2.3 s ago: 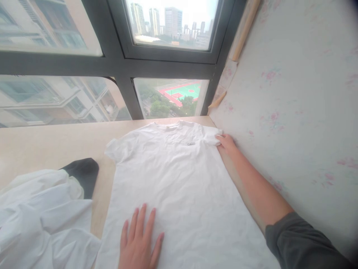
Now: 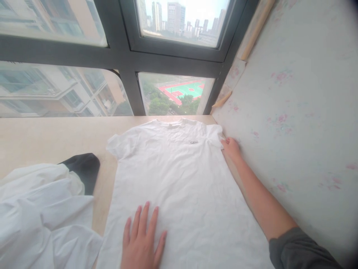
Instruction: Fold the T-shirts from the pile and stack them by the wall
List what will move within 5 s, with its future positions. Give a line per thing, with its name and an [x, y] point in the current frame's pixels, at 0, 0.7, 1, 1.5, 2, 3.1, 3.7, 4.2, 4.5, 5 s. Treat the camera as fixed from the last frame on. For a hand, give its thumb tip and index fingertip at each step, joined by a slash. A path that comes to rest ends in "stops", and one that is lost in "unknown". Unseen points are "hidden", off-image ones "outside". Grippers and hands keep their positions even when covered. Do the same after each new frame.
white T-shirt with small chest logo: [178, 187] [179, 186] [177, 186] [176, 183] [176, 181] [177, 184] [178, 186] [177, 183] [177, 182] [175, 179]
left hand: [160, 231]/[158, 209] [159, 232]/[159, 210] [159, 231]/[159, 209] [173, 200]/[171, 185] [175, 193]/[172, 178] [126, 144]/[116, 143] [114, 160]/[110, 170] [111, 148]/[104, 149] [107, 141]/[104, 142] [143, 139]/[142, 136]
right hand: [223, 140]/[226, 138] [217, 127]/[217, 123] [206, 122]/[207, 122] [217, 151]/[212, 145] [224, 146]/[220, 145] [200, 139]/[200, 133] stops

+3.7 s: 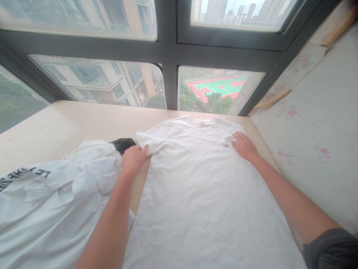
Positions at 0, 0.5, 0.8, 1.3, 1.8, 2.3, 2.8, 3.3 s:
white T-shirt with small chest logo: [202, 185] [201, 181] [201, 180] [202, 179] [201, 180] stops
left hand: [148, 146]/[144, 155] [146, 135]/[140, 135] [143, 128]/[141, 128] [176, 132]/[174, 129] [156, 151]/[160, 143] [161, 150]/[165, 151] [160, 156]/[162, 158] [158, 159]/[162, 158]
right hand: [233, 141]/[232, 135] [233, 141]/[232, 135] [233, 141]/[233, 135] [233, 141]/[233, 135] [193, 131]/[191, 129] [168, 123]/[166, 120] [163, 121]/[165, 119] [167, 122]/[163, 121]

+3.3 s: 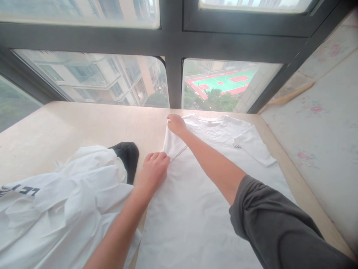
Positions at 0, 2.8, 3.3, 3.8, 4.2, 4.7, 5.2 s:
white T-shirt with small chest logo: [210, 187] [223, 193] [228, 196] [233, 200] [251, 217] [248, 212] [248, 212]
right hand: [171, 123]/[167, 121] [187, 119]/[186, 121] unknown

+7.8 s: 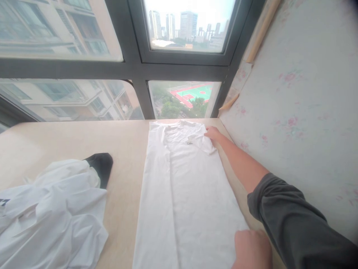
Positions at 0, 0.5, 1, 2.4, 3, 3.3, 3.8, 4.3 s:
white T-shirt with small chest logo: [185, 187] [177, 189] [177, 192] [175, 193] [174, 194] [175, 196] [174, 195] [175, 187]
right hand: [206, 135]/[205, 133] [183, 136]/[181, 130] [181, 144]/[179, 139] [176, 159]/[175, 153] outside outside [196, 228]/[192, 231] [175, 140]/[177, 137]

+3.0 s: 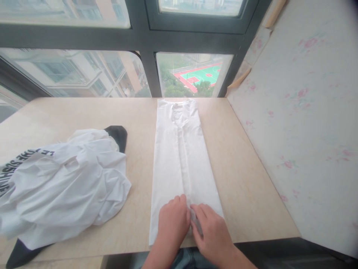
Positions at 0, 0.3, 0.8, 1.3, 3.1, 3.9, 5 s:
white T-shirt with small chest logo: [182, 158] [182, 159] [181, 159] [181, 157] [186, 172] [186, 160] [183, 152]
left hand: [182, 207]/[183, 210] [181, 213]/[183, 217] [185, 220]/[189, 216] [193, 203]/[194, 187] [160, 262]/[174, 253] unknown
right hand: [195, 221]/[189, 208] [196, 229]/[189, 222] [199, 181]/[196, 184] [181, 116]/[183, 114] [229, 245]/[211, 240] [206, 142]/[206, 135] [217, 179]/[207, 176]

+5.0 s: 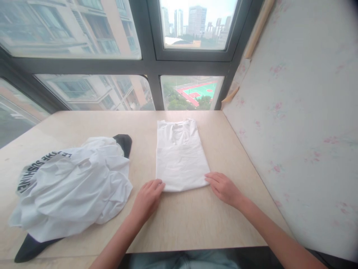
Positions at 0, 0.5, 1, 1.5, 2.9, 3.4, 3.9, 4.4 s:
white T-shirt with small chest logo: [181, 157] [186, 180] [191, 189] [190, 187] [216, 131] stops
left hand: [157, 191]/[165, 187] [157, 222]/[160, 218] [163, 164]/[162, 159] [161, 167]/[159, 160] [165, 186]/[164, 175] [162, 185]/[162, 177] [88, 178]/[78, 175] [152, 170]/[144, 180]
right hand: [213, 184]/[204, 181] [230, 204]/[224, 203] [211, 155]/[210, 152] [212, 160]/[210, 154] [209, 140]/[214, 135] [213, 145]/[215, 139] [212, 167]/[211, 161] [215, 166]/[212, 161]

